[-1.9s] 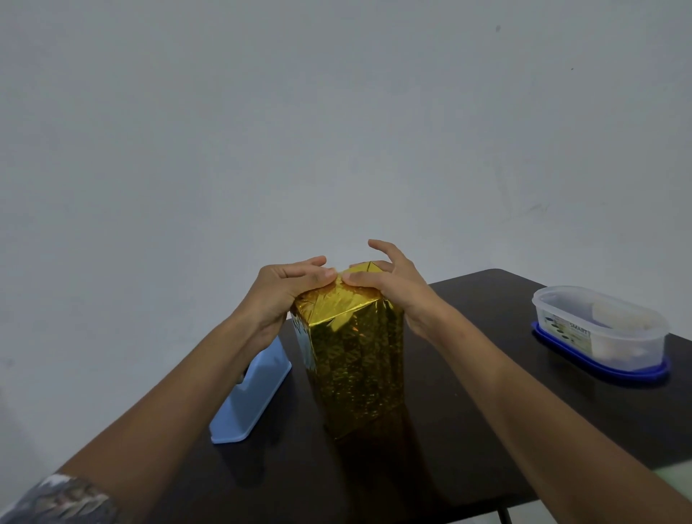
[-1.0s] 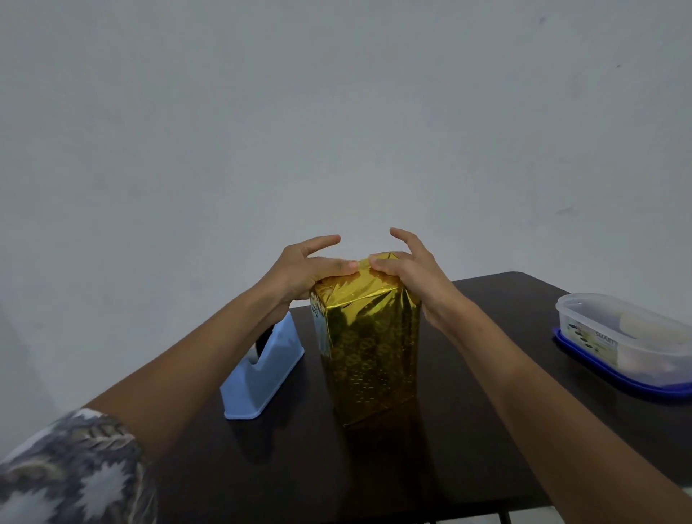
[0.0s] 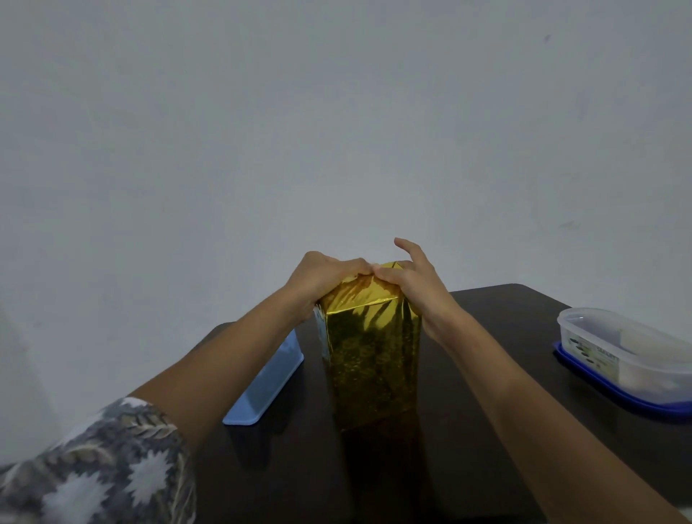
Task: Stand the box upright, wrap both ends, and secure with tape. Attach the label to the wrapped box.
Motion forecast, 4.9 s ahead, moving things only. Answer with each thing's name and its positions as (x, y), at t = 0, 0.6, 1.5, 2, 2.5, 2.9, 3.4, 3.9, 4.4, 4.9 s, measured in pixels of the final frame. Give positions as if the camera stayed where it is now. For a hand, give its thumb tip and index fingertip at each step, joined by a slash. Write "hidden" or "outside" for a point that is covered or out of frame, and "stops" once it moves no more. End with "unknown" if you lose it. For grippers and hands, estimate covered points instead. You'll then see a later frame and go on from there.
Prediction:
gold foil-wrapped box: (370, 346) (368, 344) (373, 379) (365, 374) (352, 366) stops
white label with red border: hidden hidden hidden hidden hidden hidden (608, 324) (489, 342) (486, 385) (481, 392)
clear plastic container: (627, 354) (627, 354) (627, 354) (627, 354) (627, 354) (640, 366) (624, 364) (621, 353) stops
left hand: (373, 264)/(357, 276) (362, 267)/(353, 274) (337, 337)/(351, 356) (332, 356)/(341, 365) (544, 301)/(548, 296) (624, 358)/(603, 348) (614, 316)/(617, 305) (497, 332)/(483, 315) (480, 354)/(483, 350) (474, 362)/(483, 362)
right hand: (370, 267)/(391, 238) (370, 269)/(389, 240) (415, 322)/(384, 339) (386, 328)/(378, 344) outside outside/(689, 334) (686, 342)/(684, 338) (501, 326)/(492, 322) (519, 348)/(509, 355) (500, 376)/(498, 372)

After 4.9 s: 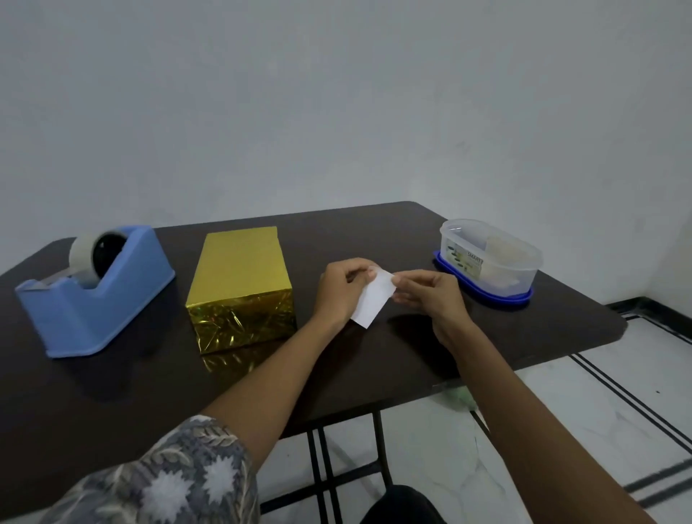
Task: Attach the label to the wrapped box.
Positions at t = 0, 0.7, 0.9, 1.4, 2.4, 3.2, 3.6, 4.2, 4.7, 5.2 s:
white label with red border: (373, 296) (373, 295) (374, 297) (373, 294) (375, 293) (382, 286) (382, 292) (384, 272) (371, 265) (376, 262)
left hand: (369, 269)/(377, 268) (371, 268)/(376, 266) (373, 270)/(378, 268) (370, 266)/(375, 263) (372, 265)/(376, 261) (384, 272)/(384, 266) (383, 274)/(387, 276) (400, 280)/(390, 273) (382, 274)/(377, 275) (383, 273)/(383, 273)
right hand: (391, 280)/(390, 276) (395, 277)/(388, 279) (396, 279)/(388, 280) (398, 276)/(387, 276) (397, 279)/(384, 283) (414, 253)/(405, 254) (399, 265)/(394, 265) (416, 267)/(408, 267) (402, 275)/(397, 274) (404, 275)/(395, 280)

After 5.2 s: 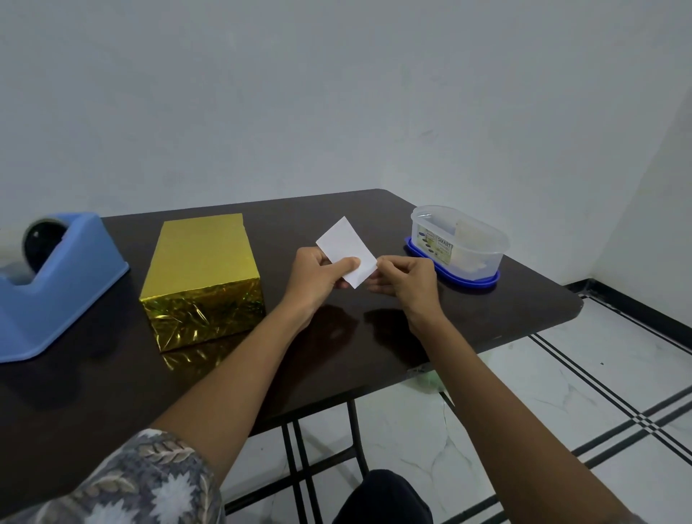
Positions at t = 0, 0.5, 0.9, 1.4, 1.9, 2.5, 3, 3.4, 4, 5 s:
white label with red border: (347, 250) (343, 246) (343, 248) (340, 246) (341, 248) (342, 244) (342, 248) (360, 254) (365, 245) (309, 217)
white label backing paper: hidden hidden hidden hidden hidden hidden hidden hidden (296, 214) (290, 314)
left hand: (354, 260)/(354, 260) (354, 256)/(351, 251) (352, 255)/(349, 253) (348, 252)/(343, 250) (352, 259)/(349, 256) (350, 254)/(348, 251) (347, 258)/(324, 240) (362, 260)/(361, 256) (254, 185)/(264, 179) (297, 222)/(283, 213)
right hand: (376, 263)/(366, 267) (375, 252)/(365, 256) (372, 260)/(366, 260) (367, 261)/(362, 263) (364, 263)/(357, 265) (377, 249)/(364, 253) (369, 255)/(361, 260) (366, 259)/(357, 268) (391, 255)/(379, 258) (379, 230)/(362, 240)

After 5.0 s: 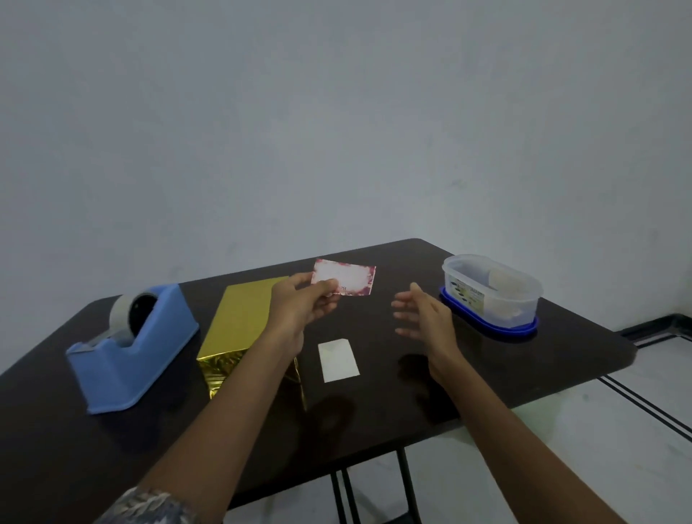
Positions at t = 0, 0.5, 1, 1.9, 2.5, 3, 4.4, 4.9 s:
gold foil-wrapped box: (240, 327) (240, 327) (240, 327) (252, 336) (253, 335) (255, 335) (258, 328) (258, 328)
white label with red border: (345, 278) (299, 264) (256, 266) (251, 289) (259, 295) stops
left hand: (335, 283)/(322, 275) (289, 261)/(273, 249) (242, 267)/(240, 265) (252, 280)/(235, 289) (258, 290)/(242, 295) (256, 291)/(219, 279) (269, 241)/(261, 229) (435, 282)/(434, 294)
right hand: (408, 285)/(393, 294) (303, 242)/(305, 242) (286, 265)/(293, 272) (278, 298)/(275, 288) (278, 298)/(280, 288) (282, 297)/(283, 290) (367, 244)/(364, 255) (536, 274)/(523, 285)

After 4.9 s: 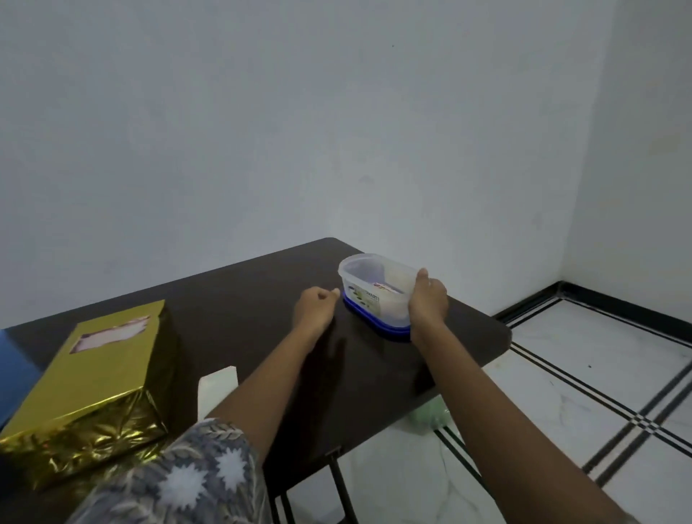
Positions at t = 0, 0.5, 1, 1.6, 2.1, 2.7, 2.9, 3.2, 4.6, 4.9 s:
clear plastic container: (378, 290) (403, 274) (405, 294) (422, 311) (427, 317) (425, 315) (405, 310) (393, 309) (369, 301) (369, 301)
blue oval lid: (375, 318) (395, 311) (330, 266) (394, 275) (402, 278) (407, 278) (408, 281) (393, 278) (366, 275) (366, 275)
left hand: (336, 288)/(336, 300) (372, 290)/(350, 295) (311, 238)/(300, 230) (418, 309)/(425, 278) (443, 310)/(441, 280) (439, 318)/(440, 293) (394, 245)/(389, 248) (361, 264)/(361, 270) (291, 249)/(264, 230) outside
right hand: (427, 271)/(419, 282) (465, 256)/(449, 264) (465, 270)/(448, 281) (463, 258)/(434, 280) (459, 270)/(421, 284) (452, 269)/(420, 284) (440, 277)/(427, 286) (424, 274)/(416, 282) (398, 230)/(404, 228) outside

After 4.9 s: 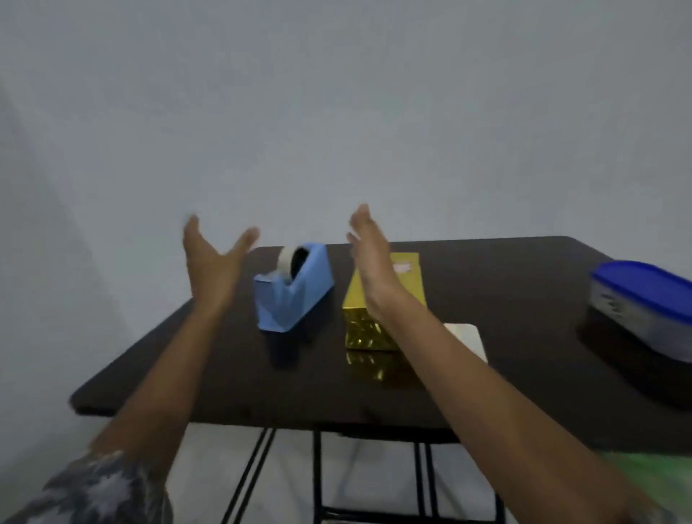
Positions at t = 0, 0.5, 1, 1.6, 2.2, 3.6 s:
gold foil-wrapped box: (378, 308) (378, 308) (378, 308) (385, 296) (390, 238) hidden
white label backing paper: (467, 340) (467, 340) (467, 340) (467, 340) (467, 340) (662, 382)
light blue tape dispenser: (294, 286) (253, 292) (164, 317) (169, 315) (169, 315) hidden
left hand: (257, 228)/(196, 216) (254, 313)/(236, 304) (160, 326)/(128, 314) (366, 260)/(373, 274) (453, 263)/(444, 248) (662, 377)/(655, 377)
right hand: (357, 209)/(351, 214) (273, 264)/(245, 288) (204, 277)/(196, 292) (407, 262)/(399, 276) (500, 236)/(509, 248) outside

